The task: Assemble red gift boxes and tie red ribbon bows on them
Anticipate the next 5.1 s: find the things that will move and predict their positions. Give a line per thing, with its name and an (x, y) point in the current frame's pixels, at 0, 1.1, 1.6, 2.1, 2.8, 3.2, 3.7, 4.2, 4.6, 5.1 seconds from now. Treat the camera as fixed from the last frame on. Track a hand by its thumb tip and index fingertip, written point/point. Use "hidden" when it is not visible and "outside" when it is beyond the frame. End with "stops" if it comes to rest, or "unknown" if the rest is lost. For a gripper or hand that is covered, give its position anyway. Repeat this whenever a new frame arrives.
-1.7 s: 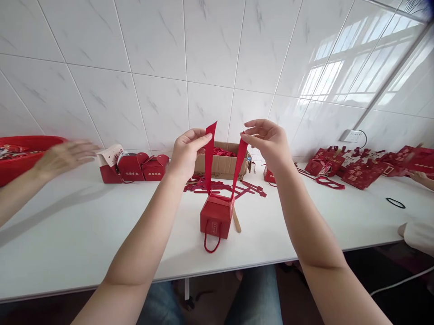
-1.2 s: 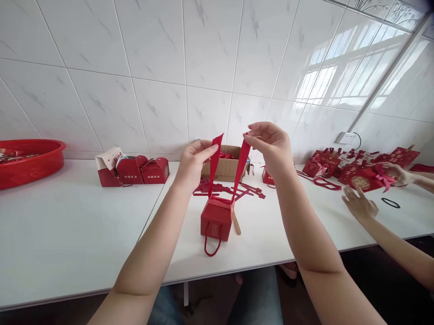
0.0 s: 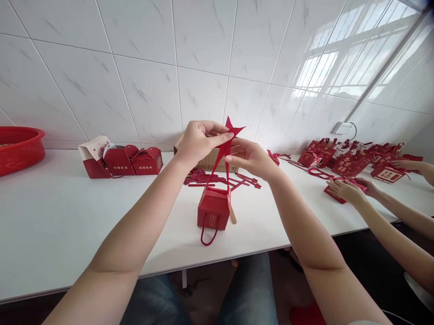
red satin ribbon: (224, 152) (231, 164) (229, 169) (220, 193) (220, 199) (219, 197) (219, 198) (221, 197) (222, 199) (223, 201)
right hand: (226, 156)/(222, 145) (234, 157)/(232, 165) (234, 161)/(223, 169) (269, 197)/(263, 202) (272, 191)/(271, 184) (222, 208)/(221, 183) (224, 207)/(220, 192) (228, 198)/(230, 200) (231, 200)/(234, 204) (230, 200)/(236, 205)

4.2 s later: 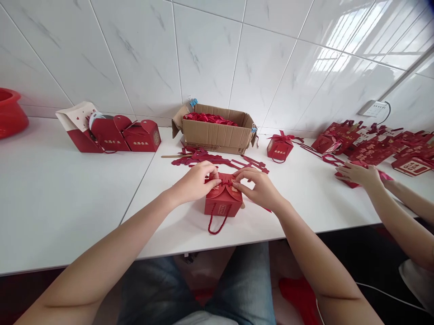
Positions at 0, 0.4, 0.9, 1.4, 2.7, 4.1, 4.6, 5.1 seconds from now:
left hand: (221, 180)/(216, 184) (218, 181)/(214, 187) (218, 182)/(213, 187) (216, 181)/(212, 185) (222, 180)/(214, 180) (224, 173)/(220, 177) (223, 181)/(219, 172) (223, 179)/(217, 171)
right hand: (233, 184)/(235, 187) (236, 186)/(239, 191) (235, 186)/(242, 192) (242, 179)/(233, 175) (232, 176)/(230, 183) (223, 178)/(222, 180) (223, 178)/(224, 177) (222, 183)/(221, 182)

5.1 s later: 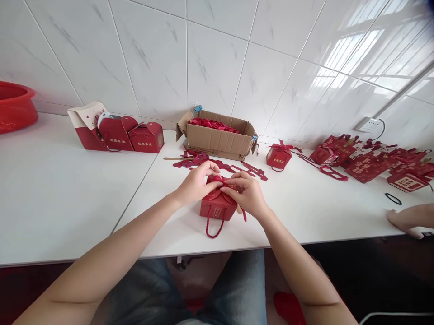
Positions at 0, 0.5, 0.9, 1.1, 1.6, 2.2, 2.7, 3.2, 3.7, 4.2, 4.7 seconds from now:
red satin ribbon: (222, 183) (224, 186) (223, 187) (214, 189) (214, 188) (216, 185) (213, 189) (212, 190) (214, 188) stops
left hand: (223, 183)/(219, 175) (222, 181)/(221, 171) (221, 188)/(220, 187) (214, 183)/(217, 184) (214, 183)/(217, 184) (212, 184)/(214, 184) (209, 183)/(208, 186) (210, 178)/(215, 179) (212, 182)/(219, 180) (208, 180)/(213, 183) (211, 183)/(215, 183)
right hand: (222, 187)/(222, 186) (222, 184)/(222, 193) (222, 182)/(219, 190) (218, 189)/(213, 188) (229, 184)/(224, 181) (226, 182)/(217, 175) (232, 183)/(215, 186) (228, 186)/(211, 189) (227, 185)/(213, 182) (232, 184)/(216, 187) (229, 186)/(220, 184)

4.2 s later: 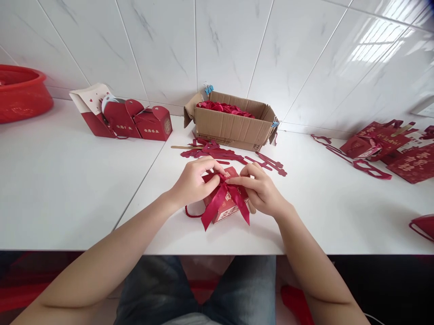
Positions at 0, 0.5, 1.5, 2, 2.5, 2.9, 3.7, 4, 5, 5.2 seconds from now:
red satin ribbon: (223, 185) (225, 184) (227, 183) (226, 186) (227, 183) (226, 186) (228, 183) (228, 184) (231, 188) (231, 189)
left hand: (216, 175)/(223, 178) (220, 178)/(224, 178) (219, 174)/(224, 175) (216, 173)/(216, 177) (211, 171)/(212, 176) (211, 173)/(213, 178) (216, 171)/(227, 166) (219, 177)/(222, 177) (229, 177)/(217, 187) (230, 178)/(217, 189)
right hand: (246, 181)/(225, 184) (242, 183)/(230, 180) (242, 181)/(231, 176) (247, 187)/(225, 186) (246, 188)/(227, 183) (249, 190)/(226, 185) (242, 184)/(238, 172) (245, 185)/(247, 182) (243, 185)/(258, 189) (244, 188)/(261, 191)

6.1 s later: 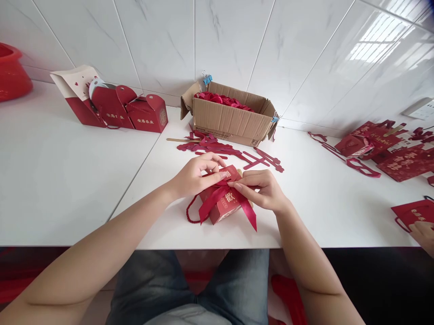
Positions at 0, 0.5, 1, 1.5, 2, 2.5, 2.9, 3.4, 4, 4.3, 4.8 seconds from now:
left hand: (228, 174)/(213, 185) (225, 174)/(209, 186) (227, 168)/(220, 182) (227, 172)/(212, 183) (221, 162)/(211, 177) (222, 163)/(220, 180) (226, 173)/(212, 181) (225, 174)/(211, 181) (226, 171)/(213, 182) (221, 161)/(217, 181) (218, 161)/(215, 181)
right hand: (236, 186)/(232, 197) (235, 189)/(232, 199) (240, 181)/(231, 186) (237, 183)/(233, 197) (239, 185)/(226, 173) (242, 182)/(229, 177) (242, 185)/(230, 184) (241, 186)/(230, 187) (243, 183)/(232, 180) (252, 166)/(239, 163) (261, 157)/(245, 158)

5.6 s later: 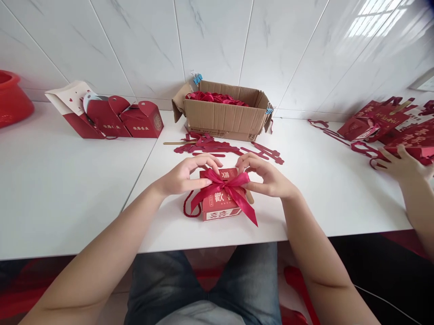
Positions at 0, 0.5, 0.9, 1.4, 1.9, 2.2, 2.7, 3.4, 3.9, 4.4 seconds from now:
red gift box with cord handle: (222, 194) (221, 194) (220, 194) (220, 190) (222, 189) (222, 189) (223, 189) (221, 189) (213, 153) (222, 152)
red satin ribbon: (224, 184) (223, 185) (223, 184) (222, 180) (222, 180) (223, 180) (224, 179) (224, 181) (216, 152) (224, 150)
left hand: (211, 182)/(217, 177) (208, 175)/(217, 173) (207, 170)/(218, 167) (205, 168)/(209, 163) (205, 167)/(208, 162) (205, 169)/(208, 161) (210, 171)/(216, 162) (215, 204)/(219, 145) (217, 172)/(188, 126) (210, 174)/(187, 130)
right hand: (242, 185)/(240, 179) (247, 180)/(231, 177) (245, 181)/(227, 175) (245, 179)/(224, 183) (245, 180)/(223, 183) (246, 181)/(224, 183) (246, 175)/(233, 169) (252, 151)/(243, 150) (239, 172)/(234, 150) (219, 174)/(236, 145)

